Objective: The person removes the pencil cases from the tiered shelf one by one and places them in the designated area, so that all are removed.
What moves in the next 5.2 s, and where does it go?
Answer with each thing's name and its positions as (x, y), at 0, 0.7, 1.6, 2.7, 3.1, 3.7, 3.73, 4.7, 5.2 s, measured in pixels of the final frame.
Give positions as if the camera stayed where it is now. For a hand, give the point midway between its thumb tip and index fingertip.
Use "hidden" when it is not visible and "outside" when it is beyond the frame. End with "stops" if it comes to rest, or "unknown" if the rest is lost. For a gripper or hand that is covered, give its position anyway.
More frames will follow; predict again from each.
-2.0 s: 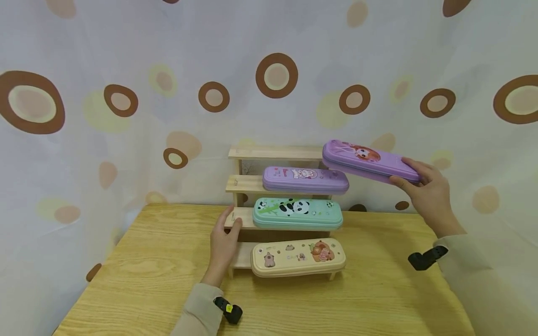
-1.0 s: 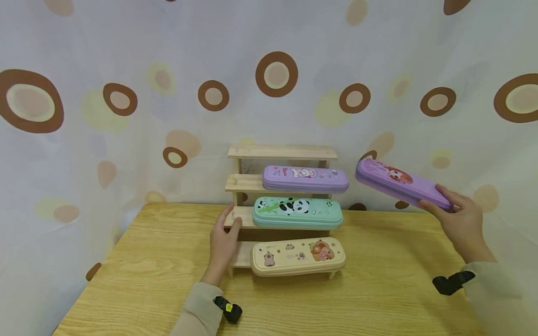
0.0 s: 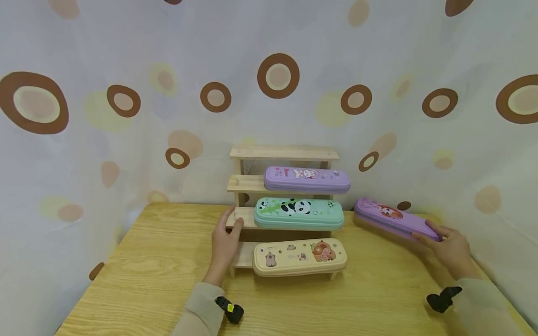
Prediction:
lavender pencil case with white bunny: (308, 179) (308, 179) (308, 179) (308, 179) (308, 179) (308, 179) (308, 179) (314, 183) (323, 185)
right hand: (421, 224) (418, 232) (403, 212) (360, 185) (346, 180) (335, 176) (334, 177) (339, 182) (348, 184)

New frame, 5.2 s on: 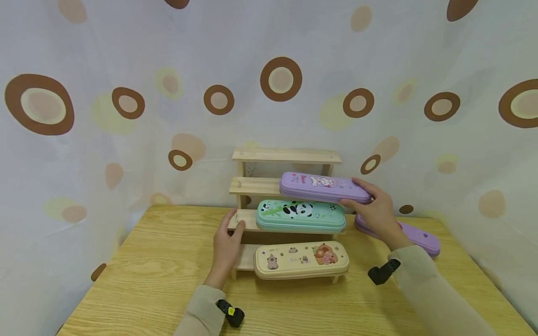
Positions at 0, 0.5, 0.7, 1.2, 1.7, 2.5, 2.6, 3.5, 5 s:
lavender pencil case with white bunny: (325, 188) (335, 191) (341, 191) (354, 194) (372, 201) (403, 217) (408, 220) (407, 248) (397, 256)
right hand: (351, 187) (362, 191) (365, 193) (380, 197) (397, 204) (430, 223) (434, 226) (434, 254) (425, 255)

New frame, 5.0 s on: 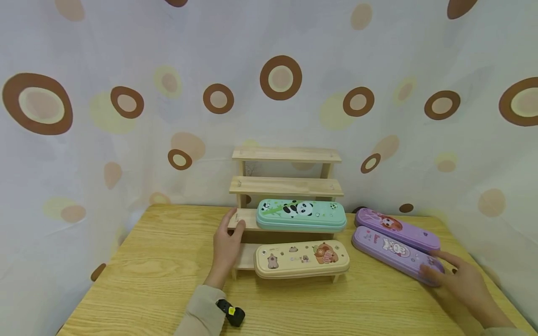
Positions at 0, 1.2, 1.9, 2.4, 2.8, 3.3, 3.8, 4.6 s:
mint green panda pencil case: (302, 215) (302, 215) (302, 215) (302, 215) (301, 215) (302, 215) (308, 216) (330, 219)
right hand: (425, 253) (390, 226) (354, 213) (338, 208) (329, 209) (326, 211) (333, 213) (356, 219)

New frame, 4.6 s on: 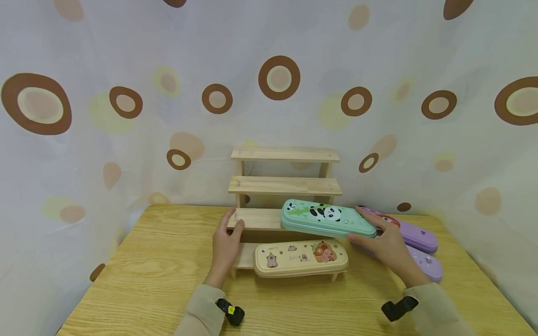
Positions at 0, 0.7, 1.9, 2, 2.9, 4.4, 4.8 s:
mint green panda pencil case: (329, 218) (354, 229) (403, 251) (406, 255) (399, 272) (397, 279) (397, 279)
right hand: (354, 218) (380, 227) (432, 253) (434, 256) (423, 269) (412, 261) (390, 254)

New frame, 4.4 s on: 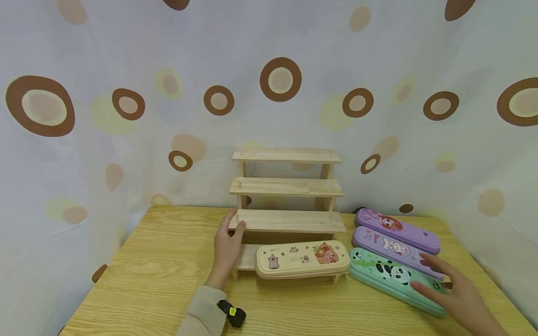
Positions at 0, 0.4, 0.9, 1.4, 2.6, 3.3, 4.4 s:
cream pencil case with cartoon animals: (303, 259) (303, 259) (303, 259) (303, 259) (303, 259) (316, 264) (363, 271)
right hand: (414, 263) (392, 255) (365, 249) (344, 248) (327, 252) (341, 258) (389, 268)

